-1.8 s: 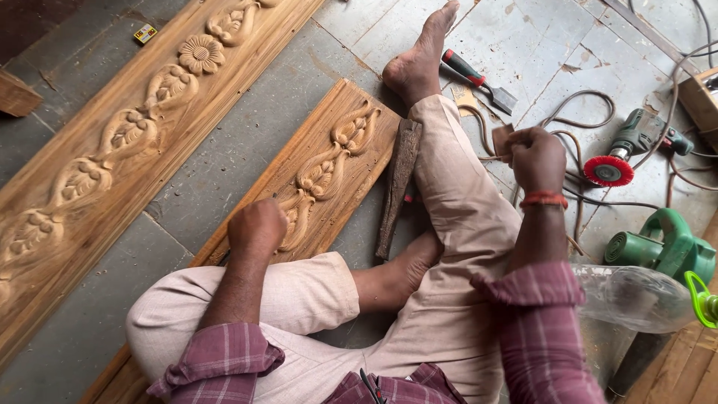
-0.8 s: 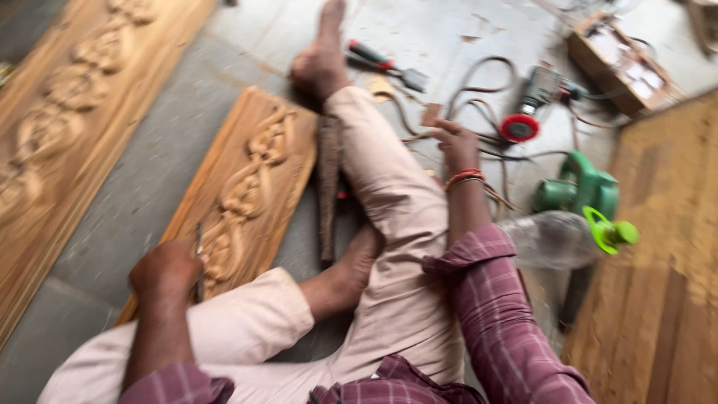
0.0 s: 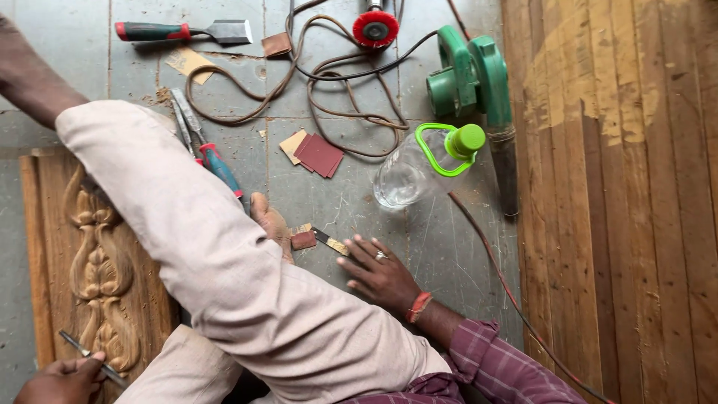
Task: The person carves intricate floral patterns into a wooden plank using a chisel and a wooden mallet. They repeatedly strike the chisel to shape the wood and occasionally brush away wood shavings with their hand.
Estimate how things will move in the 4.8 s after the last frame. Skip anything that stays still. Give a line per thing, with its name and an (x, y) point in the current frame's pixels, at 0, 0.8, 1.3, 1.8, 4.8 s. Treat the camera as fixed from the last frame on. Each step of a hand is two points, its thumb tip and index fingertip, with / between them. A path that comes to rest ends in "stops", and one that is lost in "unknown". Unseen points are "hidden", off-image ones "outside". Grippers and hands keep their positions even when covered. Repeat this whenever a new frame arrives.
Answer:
thin metal carving chisel: (92, 358) outside outside outside hidden
left hand: (108, 352)/(95, 372) outside outside outside outside
right hand: (348, 285)/(341, 255) (250, 202)/(247, 167) outside (109, 321)/(67, 303) (209, 294)/(210, 259)

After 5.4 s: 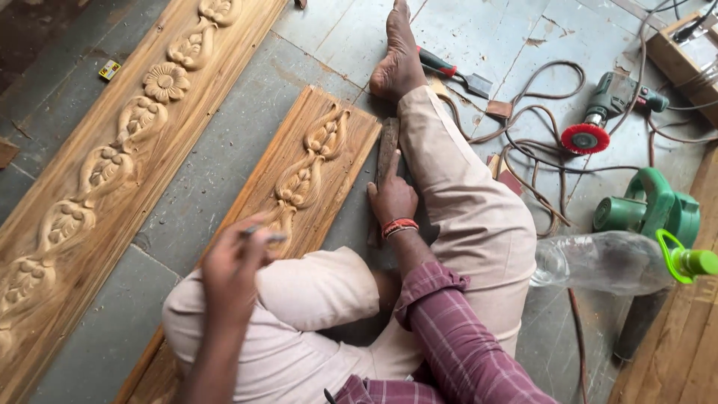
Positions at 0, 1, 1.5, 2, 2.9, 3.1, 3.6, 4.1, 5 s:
thin metal carving chisel: (260, 236) (326, 145) (322, 147) (321, 147) (324, 151) (324, 151) (325, 149) (327, 148) (308, 145)
left hand: (261, 234)/(262, 222) (358, 235)/(343, 244) stops
right hand: (371, 184)/(403, 150) (325, 148)/(324, 144) (320, 146)/(319, 145) (319, 147)/(318, 147) (321, 150)/(321, 150) (321, 150)/(321, 149) (323, 148)/(324, 149) (323, 148)/(323, 147) (304, 145)/(304, 144)

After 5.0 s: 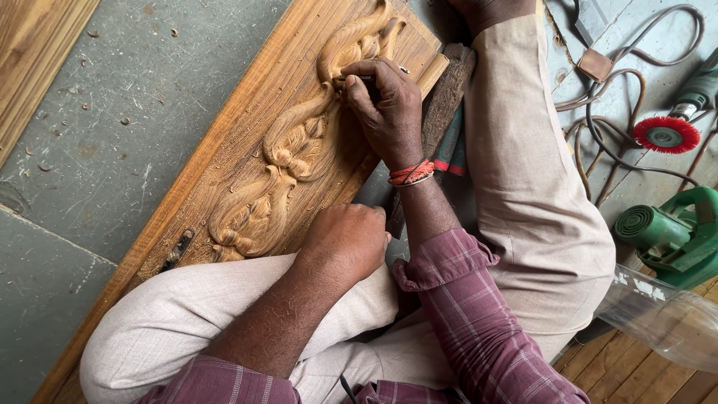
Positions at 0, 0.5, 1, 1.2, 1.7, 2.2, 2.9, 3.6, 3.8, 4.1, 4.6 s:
thin metal carving chisel: (355, 77) (357, 79) (361, 78) (360, 76) (357, 81) (374, 90) (373, 84) (360, 75) (359, 78) (353, 74) (351, 76)
right hand: (348, 77)/(347, 72) (352, 78)/(350, 75) (355, 76)/(353, 73) (354, 74)/(353, 70) (361, 73)/(358, 71) (373, 82)/(370, 85) (368, 80)/(366, 81) (354, 75)/(353, 71) (353, 76)/(352, 74) (348, 76)/(348, 70) (345, 78)/(344, 72)

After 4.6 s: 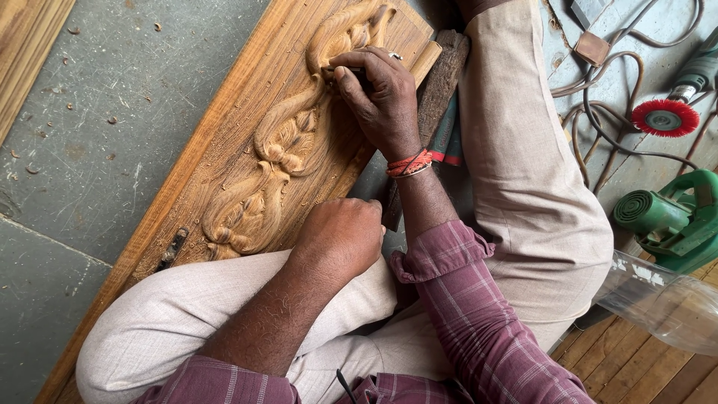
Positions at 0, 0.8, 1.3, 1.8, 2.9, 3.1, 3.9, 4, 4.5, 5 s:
thin metal carving chisel: (344, 68) (421, 14) outside (402, 0) (399, 10) (397, 13) (343, 59) (343, 60) (346, 62) (347, 51)
right hand: (338, 71)/(337, 65) (415, 14)/outside outside outside (396, 6)/(395, 5) (394, 7)/(394, 7) (341, 60)/(339, 54) (342, 60)/(339, 55) (342, 59)/(340, 55) (343, 52)/(341, 45)

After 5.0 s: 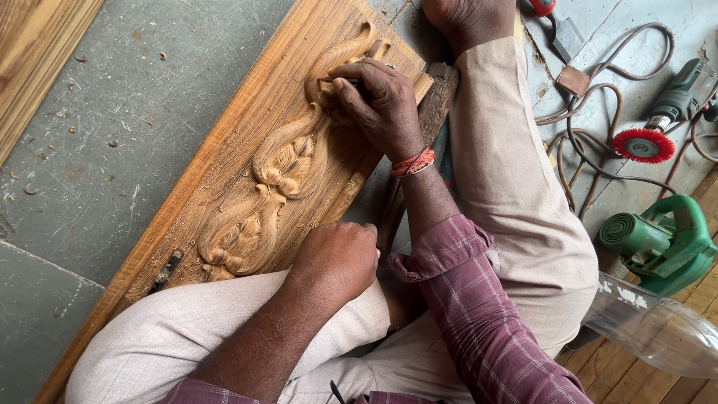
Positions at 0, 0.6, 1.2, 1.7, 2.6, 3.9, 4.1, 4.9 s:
thin metal carving chisel: (340, 80) (349, 69) (350, 70) (363, 62) (381, 54) (426, 61) (432, 113) (383, 124)
right hand: (336, 82)/(334, 75) (343, 73)/(342, 65) (345, 71)/(344, 62) (360, 62)/(361, 55) (377, 54)/(380, 46) (423, 67)/(417, 53) (429, 112)/(425, 97) (379, 122)/(377, 118)

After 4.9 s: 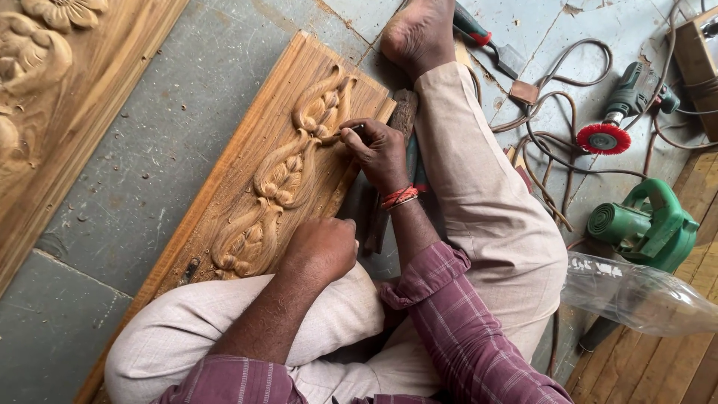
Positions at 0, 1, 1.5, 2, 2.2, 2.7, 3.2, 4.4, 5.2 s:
thin metal carving chisel: (349, 131) (384, 83) (368, 75) (366, 75) (366, 75) (361, 77) (359, 83) (354, 94) (340, 131)
right hand: (345, 130)/(344, 128) (381, 84)/(377, 79) (368, 72)/(369, 70) (365, 74)/(365, 71) (362, 75)/(363, 71) (359, 77)/(359, 74) (356, 79)/(357, 78) (352, 91)/(350, 92) (338, 128)/(337, 127)

